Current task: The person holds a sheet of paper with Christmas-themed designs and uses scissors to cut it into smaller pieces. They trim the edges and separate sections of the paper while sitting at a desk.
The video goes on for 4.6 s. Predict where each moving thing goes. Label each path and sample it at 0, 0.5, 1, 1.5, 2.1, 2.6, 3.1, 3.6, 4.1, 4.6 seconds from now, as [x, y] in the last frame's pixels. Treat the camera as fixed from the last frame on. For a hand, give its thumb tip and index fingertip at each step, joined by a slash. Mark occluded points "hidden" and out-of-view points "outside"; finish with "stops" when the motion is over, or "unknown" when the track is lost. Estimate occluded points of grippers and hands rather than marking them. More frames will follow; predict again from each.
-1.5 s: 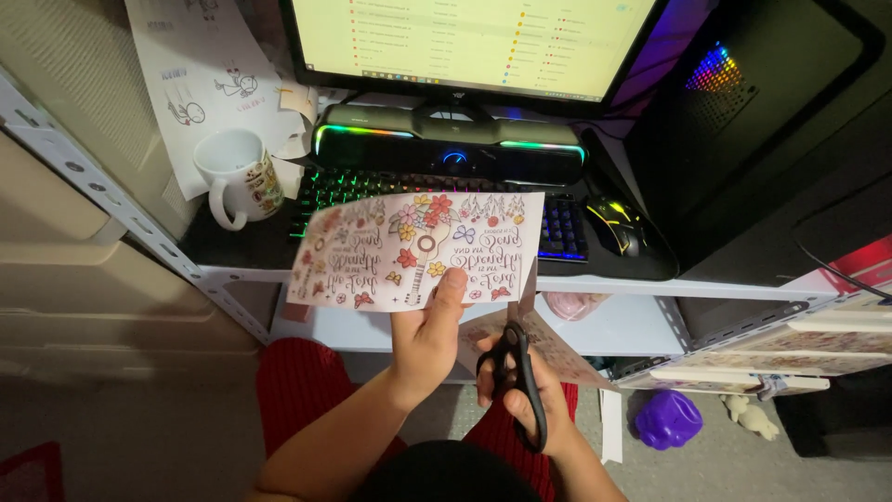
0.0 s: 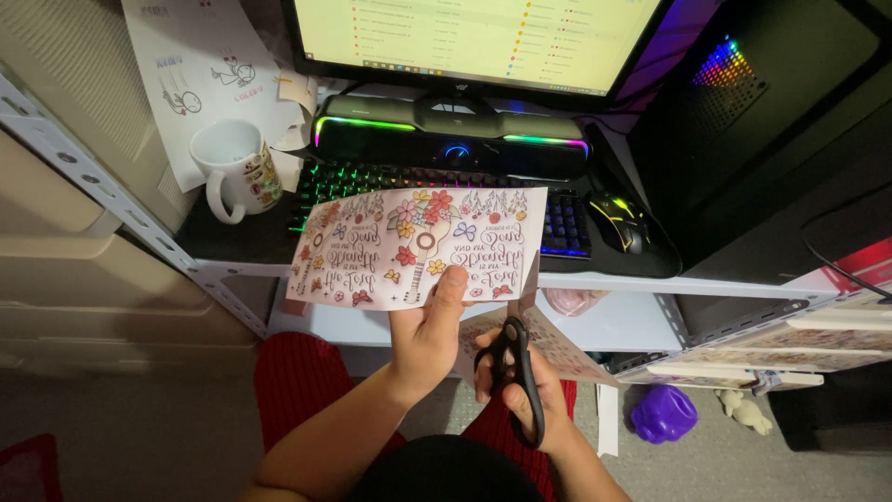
floral printed paper strip: [420, 247] [422, 249] [422, 249] [424, 250] [423, 249] [423, 250] [424, 249] [425, 247] [430, 254] [440, 260]
left hand: [460, 280]/[412, 223] [456, 286]/[405, 232] [459, 286]/[408, 233] [459, 284]/[418, 234] [458, 284]/[425, 235] [459, 285]/[414, 232] [458, 284]/[422, 235] [457, 285]/[412, 233] [462, 288]/[414, 236] [470, 296]/[425, 241]

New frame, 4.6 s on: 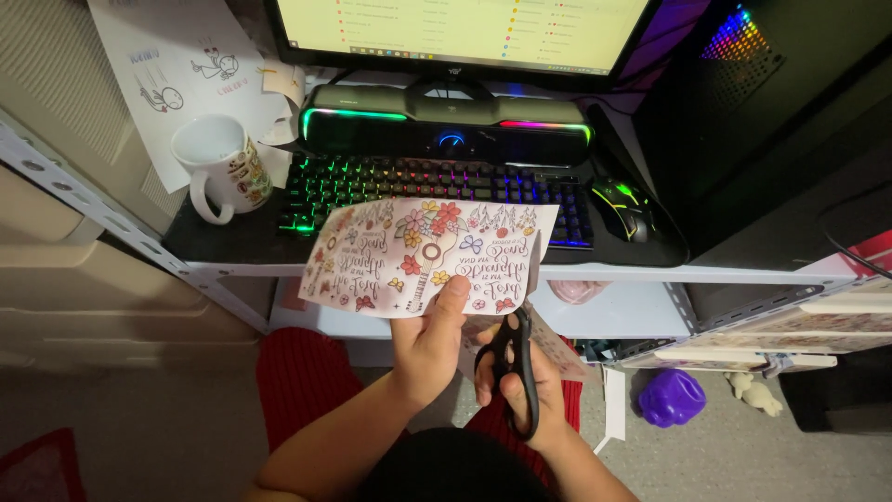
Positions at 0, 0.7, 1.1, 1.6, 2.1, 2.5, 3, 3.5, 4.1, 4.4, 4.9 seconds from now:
black-handled scissors: [520, 329] [522, 327] [531, 322] [532, 325] [532, 327] [528, 337] [512, 319] [497, 295] [517, 246] [529, 212] [558, 156]
floral printed paper strip: [429, 255] [432, 254] [439, 257] [440, 257] [444, 261] [458, 268] [448, 249] [405, 236] [279, 166] [260, 117] [273, 179]
paper sheet with pink printed design: [552, 347] [552, 343] [558, 344] [562, 345] [561, 344] [555, 344] [468, 331] [430, 336] [452, 239] [458, 217] [447, 235]
left hand: [462, 292]/[413, 236] [466, 290]/[416, 229] [469, 292]/[422, 237] [472, 294]/[423, 237] [474, 296]/[424, 238] [480, 303]/[483, 254] [481, 295]/[502, 297] [455, 281]/[460, 287] [353, 178]/[375, 170] [316, 150]/[355, 135] [364, 260]/[368, 242]
right hand: [508, 380]/[481, 341] [508, 377]/[484, 339] [517, 365]/[493, 319] [518, 363]/[495, 331] [517, 361]/[495, 331] [512, 365]/[490, 331] [493, 334]/[477, 316] [494, 350]/[457, 318] [461, 285]/[496, 245] [462, 252]/[498, 214] [468, 201]/[514, 154]

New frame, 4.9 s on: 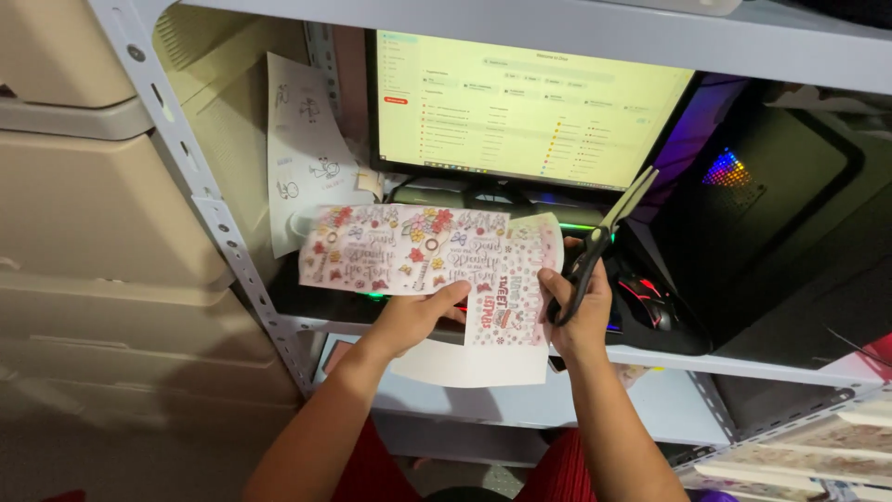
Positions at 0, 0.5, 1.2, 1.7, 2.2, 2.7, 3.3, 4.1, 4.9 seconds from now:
black-handled scissors: [596, 245] [764, 308] [854, 380] [811, 390] [753, 399] [683, 332] [645, 340] [667, 333] [693, 357]
floral printed paper strip: [401, 248] [487, 142] [678, 81] [711, 90] [742, 98] [543, 310] [522, 278] [523, 350] [543, 330]
paper sheet with pink printed design: [505, 304] [647, 177] [803, 142] outside outside outside outside hidden hidden
left hand: [456, 308]/[457, 297] [594, 134]/[595, 124] [804, 91]/[805, 74] [861, 102]/[866, 78] [722, 132]/[732, 105] [584, 353]/[576, 344] [515, 302]/[499, 262] [516, 337]/[531, 317] [459, 346]/[465, 295]
right hand: [532, 272]/[565, 243] [699, 324]/[720, 301] [793, 391]/[814, 367] [769, 408]/[783, 381] [721, 421]/[736, 388] [621, 341]/[652, 318] [584, 355]/[614, 332] [606, 352]/[638, 326] [627, 353]/[662, 347]

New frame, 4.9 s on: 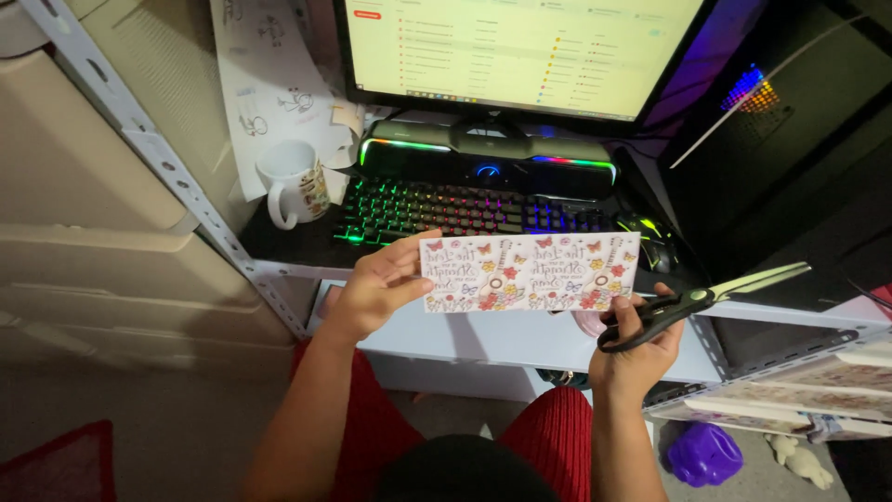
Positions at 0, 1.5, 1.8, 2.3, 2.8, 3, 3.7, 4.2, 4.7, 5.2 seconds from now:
black-handled scissors: [693, 300] [703, 319] [701, 315] [689, 305] [684, 303] [686, 301] [684, 220] [650, 164] [646, 179] [646, 179]
floral printed paper strip: [528, 272] [519, 267] [523, 266] [522, 265] [523, 265] [523, 264] [403, 311] [365, 314] [464, 281] [493, 265]
left hand: [433, 290]/[440, 234] [425, 260]/[417, 230] [428, 262]/[419, 230] [428, 262]/[420, 234] [426, 262]/[418, 237] [425, 263]/[419, 237] [333, 288]/[328, 268] [317, 301]/[312, 283] [407, 264]/[403, 249] [396, 254]/[379, 235]
right hand: [620, 296]/[660, 290] [619, 312]/[665, 299] [621, 310]/[666, 298] [613, 302]/[653, 292] [610, 300]/[648, 290] [609, 300]/[648, 289] [686, 251]/[705, 230] [650, 178]/[663, 160] [572, 320]/[581, 269] [564, 311]/[568, 309]

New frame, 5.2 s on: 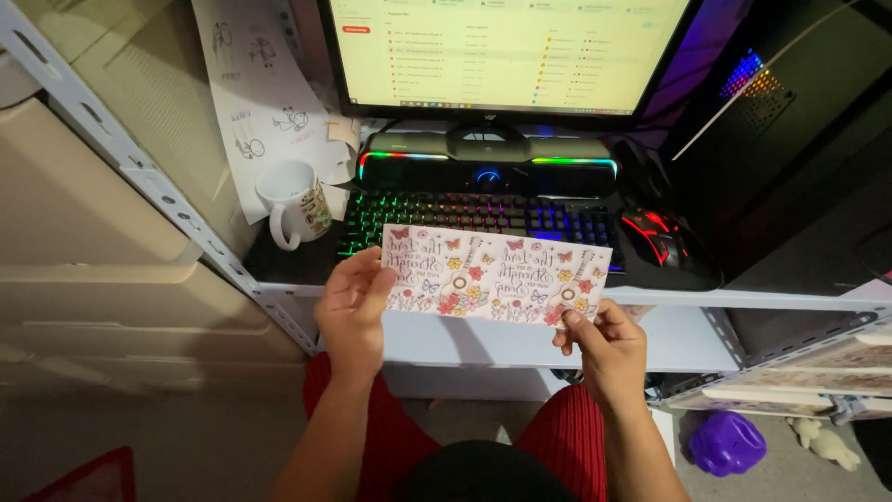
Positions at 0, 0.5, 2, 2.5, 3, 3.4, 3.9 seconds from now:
floral printed paper strip: [493, 275] [523, 279] [542, 279] [689, 287] [687, 304] [711, 314] [650, 298]
small pale pink paper piece: [343, 131] [343, 131] [343, 131] [343, 131] [348, 124] [355, 82] [432, 186]
left hand: [396, 272]/[377, 254] [410, 286]/[403, 267] [432, 298]/[429, 271] [473, 248]/[472, 220] [361, 123]/[331, 108] [341, 79]/[342, 71] [411, 207]/[409, 189]
right hand: [570, 315]/[573, 313] [599, 318]/[605, 316] [613, 320]/[621, 319] [743, 354]/[762, 371] [741, 374]/[755, 391] [761, 384]/[761, 391] [704, 362]/[713, 373]

